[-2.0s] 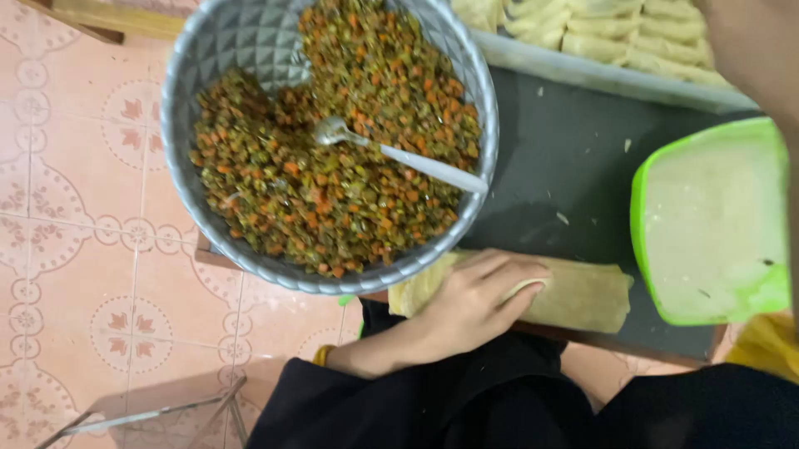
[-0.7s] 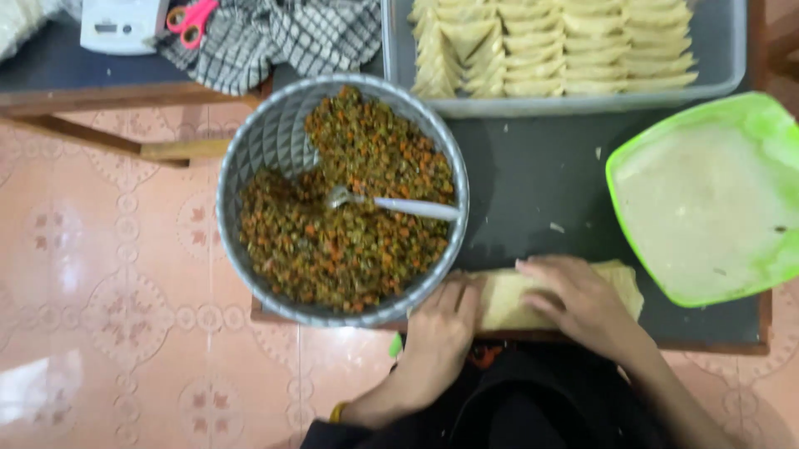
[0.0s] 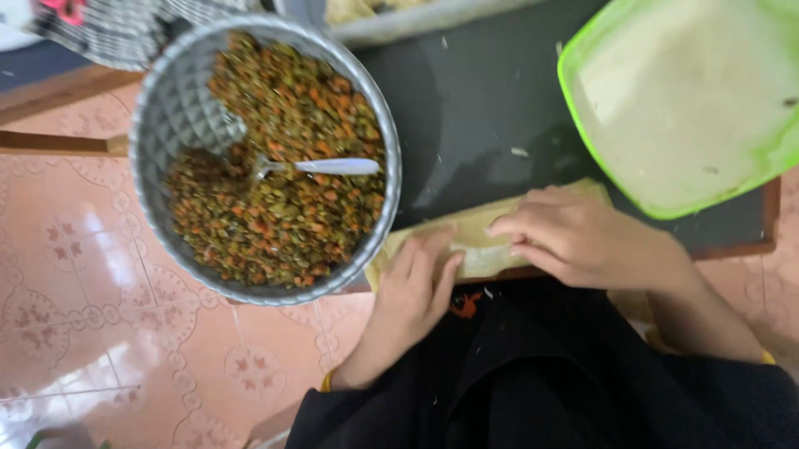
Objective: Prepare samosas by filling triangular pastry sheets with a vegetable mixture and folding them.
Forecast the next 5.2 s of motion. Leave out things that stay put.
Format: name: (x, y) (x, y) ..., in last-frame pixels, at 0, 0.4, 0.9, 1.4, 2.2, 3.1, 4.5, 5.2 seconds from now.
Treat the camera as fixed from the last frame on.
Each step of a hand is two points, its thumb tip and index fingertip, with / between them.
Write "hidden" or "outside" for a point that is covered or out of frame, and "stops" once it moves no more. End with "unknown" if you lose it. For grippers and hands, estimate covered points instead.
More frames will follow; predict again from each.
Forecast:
pastry sheet (samosa wrapper): (487, 253) (544, 246) (497, 274) (549, 213) (557, 217) (552, 263) (556, 270) (520, 283)
left hand: (458, 260)/(450, 229) (457, 260)/(473, 211) (514, 280)/(519, 258) (540, 210)/(523, 164) (524, 247)/(523, 209) (534, 326)/(543, 304) (500, 309)/(554, 267) (459, 296)/(476, 285)
right hand: (515, 244)/(496, 222) (554, 234)/(533, 181) (538, 304)/(540, 202) (529, 213)/(581, 169) (579, 198)/(633, 140) (550, 230)/(543, 239) (571, 240)/(666, 214) (561, 260)/(569, 209)

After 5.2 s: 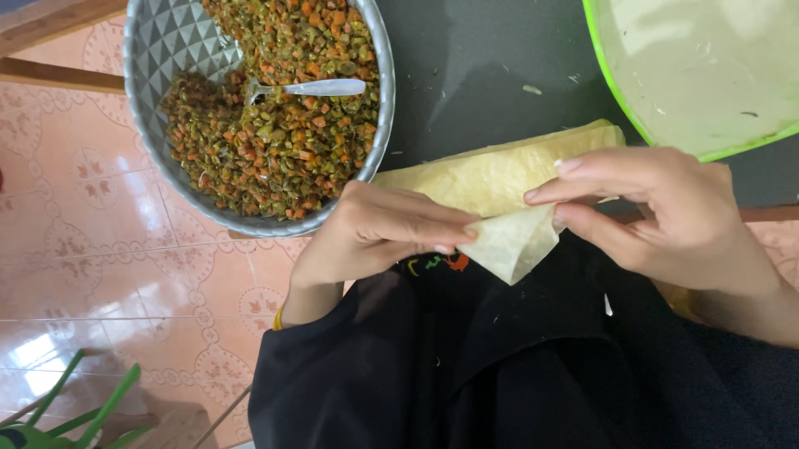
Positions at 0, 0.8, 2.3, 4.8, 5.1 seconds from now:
metal spoon: (306, 89) (306, 89) (264, 75) (299, 66) (299, 66)
pastry sheet (samosa wrapper): (514, 241) (536, 273) (132, 182) (189, 170) (189, 199)
left hand: (446, 248)/(464, 235) (497, 297)/(504, 273) (169, 176)/(120, 177) (224, 182)/(155, 165) (224, 205)/(138, 178)
right hand: (557, 212)/(568, 153) (583, 260)/(498, 236) (240, 88)/(203, 77) (300, 42)/(294, 12) (300, 136)/(280, 114)

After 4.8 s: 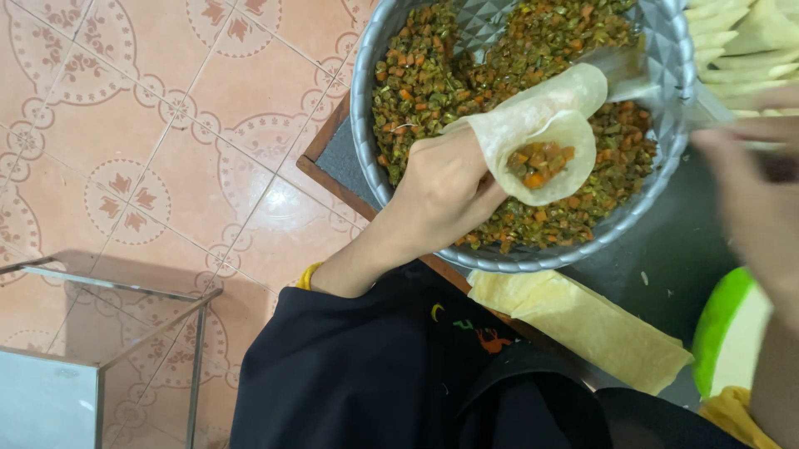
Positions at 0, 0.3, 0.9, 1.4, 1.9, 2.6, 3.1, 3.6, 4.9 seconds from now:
pastry sheet (samosa wrapper): (539, 137) (583, 194) (768, 331) (793, 351) (745, 328) (727, 306) (697, 304) (714, 364) (713, 344)
left hand: (528, 165)/(541, 110) (574, 215)/(607, 150) (764, 372)/outside (781, 369)/outside (746, 366)/(757, 335) (703, 360)/(734, 320) (697, 337)/(702, 319) (685, 367)/(711, 376) (691, 348)/(698, 327)
right hand: (678, 137)/(695, 116) (631, 205)/(650, 183) (790, 379)/(754, 323) (765, 368)/(765, 345) (739, 356)/(745, 339) (722, 353)/(779, 326) (693, 344)/(756, 343) (719, 362)/(758, 332) (685, 355)/(766, 366)

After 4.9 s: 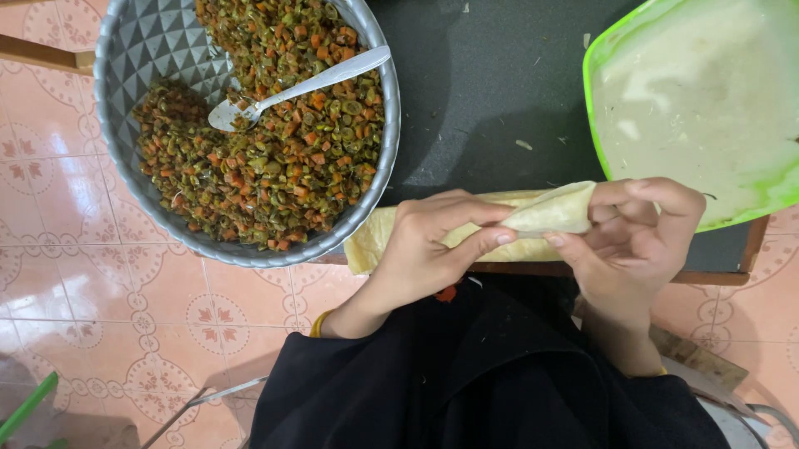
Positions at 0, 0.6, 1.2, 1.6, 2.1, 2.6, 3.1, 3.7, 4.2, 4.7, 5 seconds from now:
pastry sheet (samosa wrapper): (549, 212) (522, 228) (487, 172) (477, 171) (479, 184) (452, 177) (502, 220) (506, 246) (509, 249) (526, 215) (543, 220)
left hand: (508, 241)/(507, 215) (506, 255)/(525, 211) (497, 210)/(485, 166) (490, 212)/(483, 150) (489, 232)/(496, 184) (464, 216)/(442, 138) (507, 267)/(513, 213) (503, 296)/(512, 237) (497, 307)/(514, 253) (508, 245)/(524, 198) (529, 269)/(539, 224)
right hand: (553, 231)/(637, 188) (553, 231)/(568, 193) (754, 117)/(710, 112) (749, 155)/(670, 127) (570, 217)/(520, 187) (572, 257)/(555, 236) (526, 222)/(467, 227) (518, 232)/(479, 238) (619, 197)/(596, 193) (553, 242)/(626, 212) (575, 217)/(634, 180)

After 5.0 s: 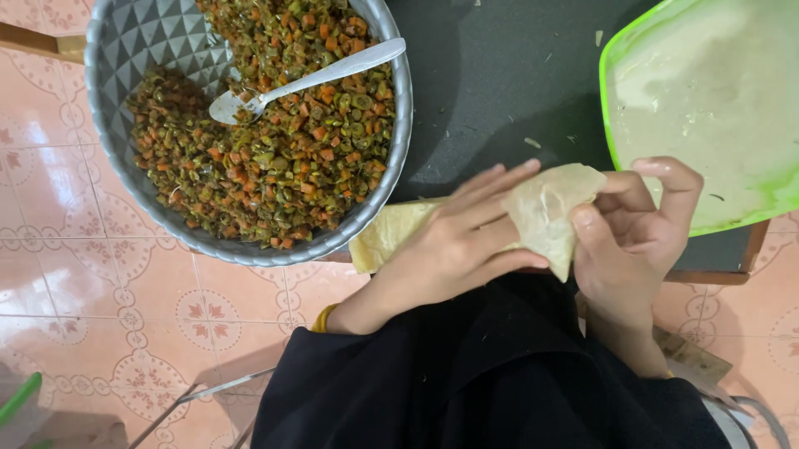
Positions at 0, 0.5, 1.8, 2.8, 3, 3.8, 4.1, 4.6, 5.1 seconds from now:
pastry sheet (samosa wrapper): (552, 215) (556, 203) (538, 200) (491, 209) (479, 217) (498, 237) (502, 247) (502, 254) (497, 247)
left hand: (539, 264)/(551, 218) (521, 214)/(519, 189) (519, 231)/(525, 181) (495, 234)/(504, 184) (491, 242)/(501, 190) (487, 257)/(506, 216) (485, 267)/(508, 222) (485, 276)/(511, 230) (484, 275)/(510, 218)
right hand: (582, 212)/(644, 175) (581, 227)/(630, 181) (579, 218)/(629, 181) (552, 288)/(515, 212) (499, 296)/(486, 205) (583, 313)/(566, 242) (564, 325)/(554, 239) (579, 301)/(549, 209) (661, 160)/(646, 169)

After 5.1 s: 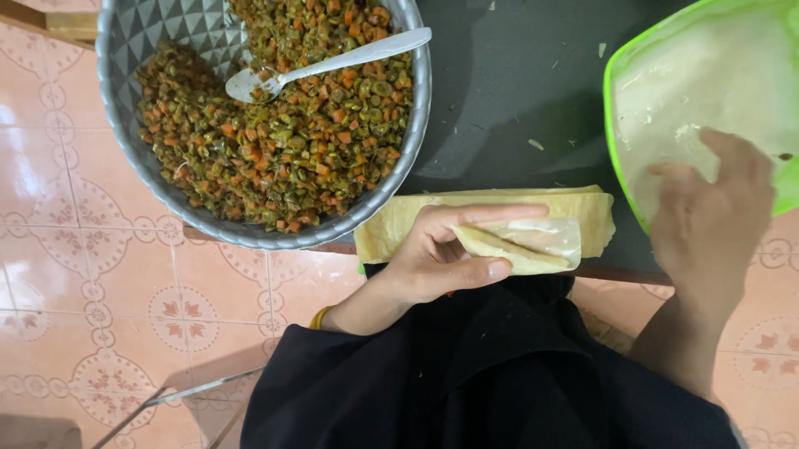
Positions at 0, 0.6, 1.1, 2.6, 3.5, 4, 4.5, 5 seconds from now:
pastry sheet (samosa wrapper): (518, 246) (532, 245) (526, 241) (526, 221) (538, 224) (531, 212) outside outside
left hand: (505, 272)/(532, 217) (524, 271)/(539, 193) (519, 267)/(534, 190) (527, 234)/(524, 160) (512, 244)/(510, 134) (515, 236)/(493, 148) (486, 199)/(474, 132) (477, 196)/(477, 138)
right hand: (676, 173)/(657, 181) (747, 351)/(640, 215) (637, 344)/(592, 240) (594, 219)/(658, 182) (549, 240)/(568, 243) (547, 227)/(591, 149) outside outside

